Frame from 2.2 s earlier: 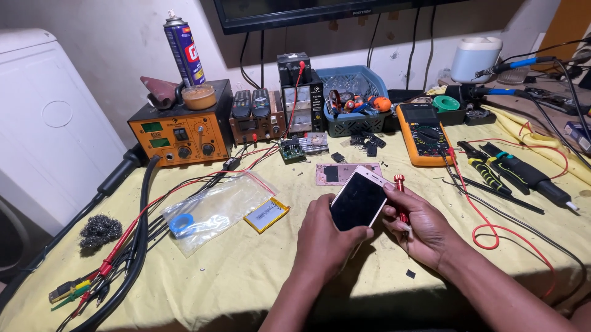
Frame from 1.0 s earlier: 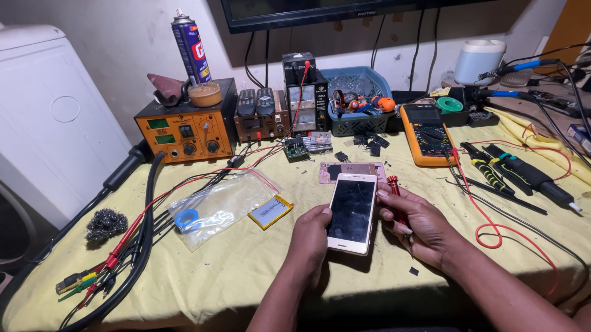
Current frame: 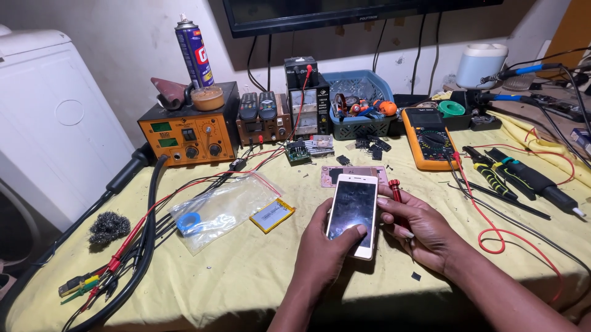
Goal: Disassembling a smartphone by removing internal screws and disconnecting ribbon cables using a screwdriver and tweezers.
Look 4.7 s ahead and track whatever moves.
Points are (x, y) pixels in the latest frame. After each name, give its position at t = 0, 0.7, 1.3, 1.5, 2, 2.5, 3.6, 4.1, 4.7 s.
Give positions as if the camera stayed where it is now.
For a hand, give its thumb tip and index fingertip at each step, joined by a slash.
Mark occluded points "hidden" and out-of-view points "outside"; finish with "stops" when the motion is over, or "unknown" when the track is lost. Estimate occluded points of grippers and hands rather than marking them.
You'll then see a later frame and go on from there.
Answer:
smartphone with open back: (353, 215) (360, 206) (335, 211) (342, 214) (352, 220) (354, 220) (355, 220) (352, 219) (349, 218)
red precision screwdriver: (402, 211) (405, 211) (413, 208) (412, 207) (405, 209) (450, 233) stops
left hand: (363, 226)/(342, 200) (382, 239)/(335, 197) (315, 206)/(356, 211) (317, 204)/(357, 214) (314, 192)/(348, 212) (305, 192)/(330, 208) (316, 224)/(321, 205) (324, 220)/(309, 198) (328, 221)/(310, 194)
right hand: (380, 203)/(370, 188) (384, 199)/(376, 184) (405, 198)/(409, 207) (408, 207)/(404, 197) (413, 212)/(400, 204) (390, 204)/(380, 195) (392, 204)/(386, 197) (388, 207)/(380, 195) (386, 211)/(378, 201)

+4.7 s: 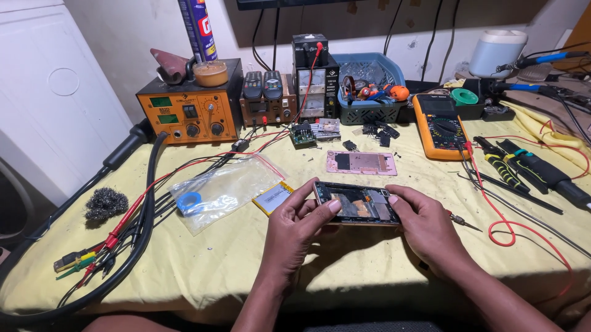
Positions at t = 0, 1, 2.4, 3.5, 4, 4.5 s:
left hand: (336, 205)/(315, 177) (313, 201)/(313, 180) (305, 202)/(306, 183) stops
right hand: (393, 198)/(385, 188) (400, 197)/(387, 185) (407, 194)/(397, 179) (403, 196)/(396, 177) stops

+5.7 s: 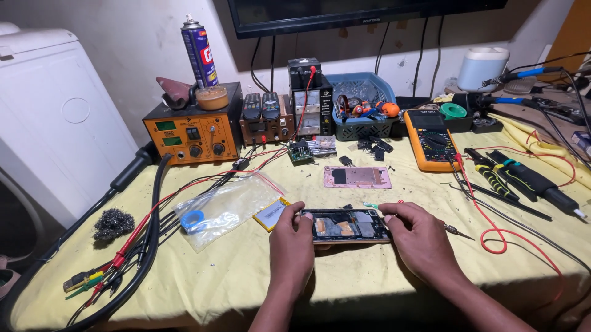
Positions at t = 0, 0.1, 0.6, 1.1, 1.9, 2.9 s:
smartphone with open back: (344, 226) (345, 226) (346, 223) (349, 223) (353, 223) (357, 226)
left hand: (305, 215)/(308, 205) (308, 216)/(305, 204) (339, 231)/(311, 199) (341, 243)/(311, 199) (345, 246)/(320, 206) (359, 250)/(327, 214)

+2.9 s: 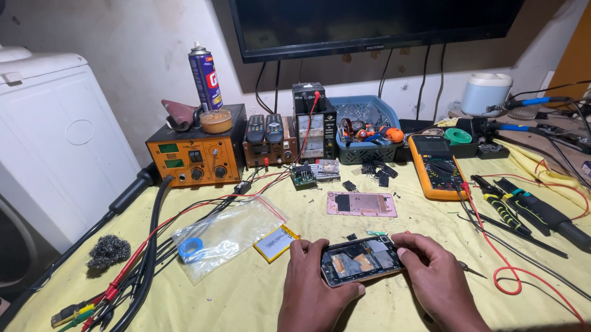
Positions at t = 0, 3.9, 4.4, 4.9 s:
orange and blue toy figure: (388, 136) (363, 143) (362, 144) (358, 135)
right hand: (403, 251)/(391, 241) (379, 144)/(371, 147) (375, 144)/(371, 143) (409, 115)/(396, 114)

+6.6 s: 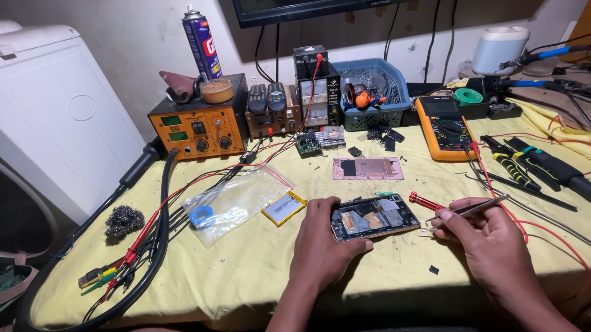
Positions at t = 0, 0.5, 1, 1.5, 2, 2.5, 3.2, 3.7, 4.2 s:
right hand: (443, 211)/(450, 208) (438, 215)/(443, 212) (437, 217)/(441, 214) (443, 215)/(444, 212) (444, 207)/(446, 208) (439, 208)/(440, 208) (439, 211)/(438, 210) (444, 210)/(444, 210) (444, 209)/(446, 210)

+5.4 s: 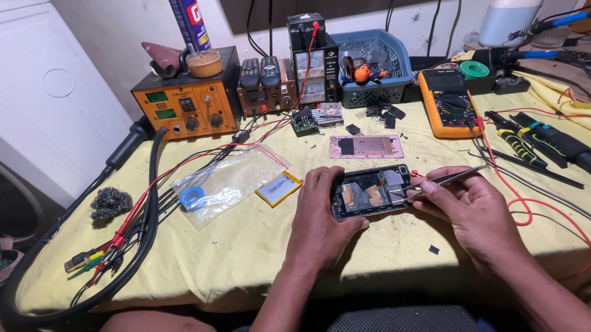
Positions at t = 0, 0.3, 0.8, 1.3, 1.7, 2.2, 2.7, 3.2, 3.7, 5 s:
curved metal tweezers: (438, 182) (439, 182) (439, 188) (438, 186) (437, 187) (436, 188) (436, 188) (441, 185) (450, 178) (445, 174)
left hand: (364, 223)/(343, 172) (365, 223)/(346, 171) (365, 223)/(345, 172) (367, 223)/(343, 173) (367, 223)/(342, 197) (365, 225)/(341, 197) (367, 224)/(338, 204) (367, 222)/(345, 210) stops
right hand: (427, 183)/(429, 178) (428, 184)/(427, 181) (430, 188)/(427, 185) (429, 189)/(427, 187) (428, 189)/(426, 187) (428, 190)/(424, 188) (429, 190)/(425, 188) (435, 186)/(432, 181) (445, 177)/(440, 175) (427, 185)/(421, 178)

